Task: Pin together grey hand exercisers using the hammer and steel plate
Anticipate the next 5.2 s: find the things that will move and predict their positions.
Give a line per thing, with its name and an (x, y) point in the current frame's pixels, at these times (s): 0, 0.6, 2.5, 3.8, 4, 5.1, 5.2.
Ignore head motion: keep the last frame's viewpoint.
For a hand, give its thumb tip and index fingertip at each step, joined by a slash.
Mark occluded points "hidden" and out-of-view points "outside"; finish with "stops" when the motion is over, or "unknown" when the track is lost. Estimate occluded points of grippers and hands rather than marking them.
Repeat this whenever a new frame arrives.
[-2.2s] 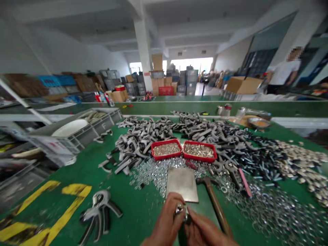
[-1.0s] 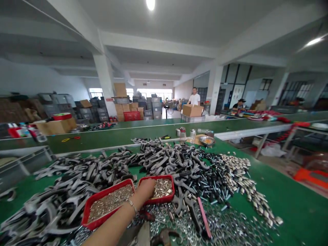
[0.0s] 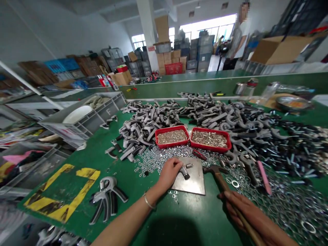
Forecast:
wooden-handled claw hammer: (228, 194) (226, 187) (220, 181) stops
grey exerciser handle with fitted spring: (182, 172) (183, 171) (205, 188) (196, 219) (197, 217) (188, 179) (188, 179)
long curved grey exerciser handle: hidden hidden (196, 118) (185, 204) (188, 207) (177, 174) (177, 174)
left hand: (181, 164)/(181, 166) (187, 169)/(184, 162) (196, 126)/(195, 119) (185, 210)/(188, 202) (192, 224)/(188, 203) (202, 137)/(201, 139) (201, 137)/(200, 139)
right hand: (224, 192)/(223, 199) (223, 192)/(224, 198) (208, 179)/(201, 182) (195, 215)/(191, 212) (195, 218)/(188, 211) (208, 138)/(207, 139) (210, 136)/(210, 138)

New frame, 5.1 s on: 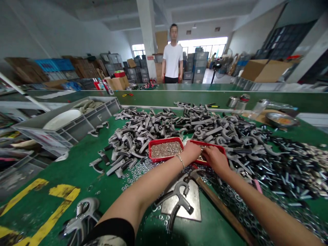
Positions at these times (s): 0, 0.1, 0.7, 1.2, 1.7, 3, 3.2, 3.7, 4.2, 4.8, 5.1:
wooden-handled claw hammer: (216, 203) (216, 203) (212, 202) (216, 215) stops
grey exerciser handle with fitted spring: (182, 199) (182, 199) (182, 199) (186, 200) (185, 200) (177, 206) (179, 202) (179, 201) (179, 201) (176, 205) (176, 205)
long curved grey exerciser handle: (170, 193) (170, 193) (170, 193) (176, 208) (176, 210) (191, 204) (191, 207) (191, 208) (191, 208) (191, 205) (191, 205)
small red-handled tool: hidden hidden hidden hidden hidden hidden hidden (196, 178) (192, 169) (200, 173) (200, 173)
left hand: (198, 151)/(197, 154) (197, 151)/(196, 153) (169, 173)/(172, 172) (178, 189)/(177, 192) (180, 190)/(178, 190) (173, 200)/(173, 187) (181, 213)/(178, 191) stops
right hand: (205, 152)/(204, 154) (206, 151)/(206, 153) (202, 210)/(201, 213) (191, 186)/(195, 191) (188, 187)/(189, 191) (200, 174)/(200, 175) (200, 172)/(200, 172) (187, 181)/(188, 182) (185, 171)/(183, 177) (176, 150)/(178, 152) (171, 149)/(174, 147)

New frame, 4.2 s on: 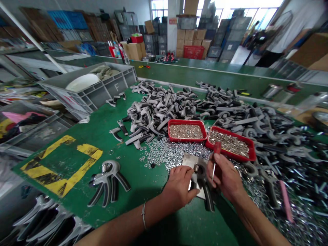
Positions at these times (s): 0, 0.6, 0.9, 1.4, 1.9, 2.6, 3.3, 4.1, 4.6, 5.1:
wooden-handled claw hammer: (241, 205) (241, 205) (241, 205) (241, 205) (241, 205) (241, 205) (241, 205) (222, 194) (242, 196) (238, 199)
right hand: (214, 157)/(207, 162) (199, 133)/(200, 136) (192, 132)/(194, 130) (191, 130)/(193, 126) (197, 128)/(199, 127) (204, 180)/(202, 180) (222, 189)/(219, 179) (224, 202)/(225, 212) (246, 197)/(237, 206) (239, 202)/(232, 209)

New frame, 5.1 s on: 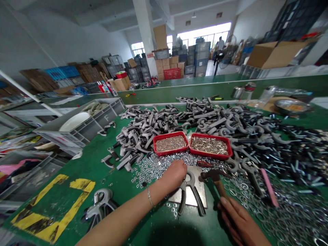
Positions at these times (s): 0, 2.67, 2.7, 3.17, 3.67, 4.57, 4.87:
wooden-handled claw hammer: (223, 196) (235, 209) stops
long curved grey exerciser handle: (197, 194) hidden hidden (105, 206) stops
short grey and black exerciser handle: hidden hidden hidden (163, 223) (170, 212) (168, 210) (173, 213)
silver coil spring: hidden hidden hidden hidden (267, 189) (186, 223) (192, 223)
right hand: (219, 198)/(218, 208) (322, 189)/(313, 187) outside unknown

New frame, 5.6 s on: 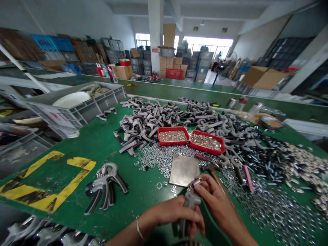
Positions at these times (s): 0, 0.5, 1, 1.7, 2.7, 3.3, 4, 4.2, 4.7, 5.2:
short grey and black exerciser handle: (188, 210) (175, 194) (180, 210) (147, 181) (187, 177) (195, 180) (188, 190) (188, 191) (191, 185) (183, 187)
silver coil spring: (196, 182) (195, 185) (193, 188) (149, 172) (182, 168) (188, 162) (185, 170) (184, 171) (189, 176) (181, 178)
adjusting screw with black knob: hidden hidden hidden hidden hidden (250, 161) (201, 189) (201, 189) (199, 191) (192, 194)
left hand: (197, 218)/(200, 226) (181, 190)/(182, 183) (190, 202)/(191, 196) (156, 170)/(159, 174) (189, 170)/(189, 174) (194, 163)/(196, 169) (191, 172)/(192, 177) (191, 173)/(193, 178) (194, 180)/(192, 183) (186, 182)/(186, 185)
right hand: (197, 184)/(197, 182) (193, 187)/(196, 184) (190, 190)/(190, 187) (170, 173)/(167, 172) (218, 186)/(212, 177) (246, 162)/(245, 157) (204, 194)/(199, 183) (203, 197)/(197, 182) (200, 182)/(194, 201) (194, 186)/(186, 210)

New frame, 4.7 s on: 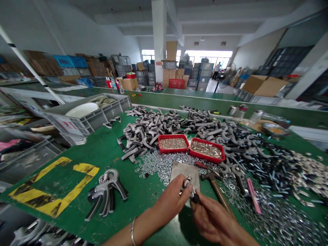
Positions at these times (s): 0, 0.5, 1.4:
short grey and black exerciser handle: (188, 191) (181, 194) (182, 195)
silver coil spring: (186, 182) (179, 184) (178, 180)
adjusting screw with black knob: (195, 197) (189, 201) (190, 198)
left hand: (190, 186)/(190, 189) (183, 188)/(184, 192) (182, 185)/(186, 185)
right hand: (197, 189)/(191, 208) (191, 193)/(183, 217) (188, 197)/(187, 207)

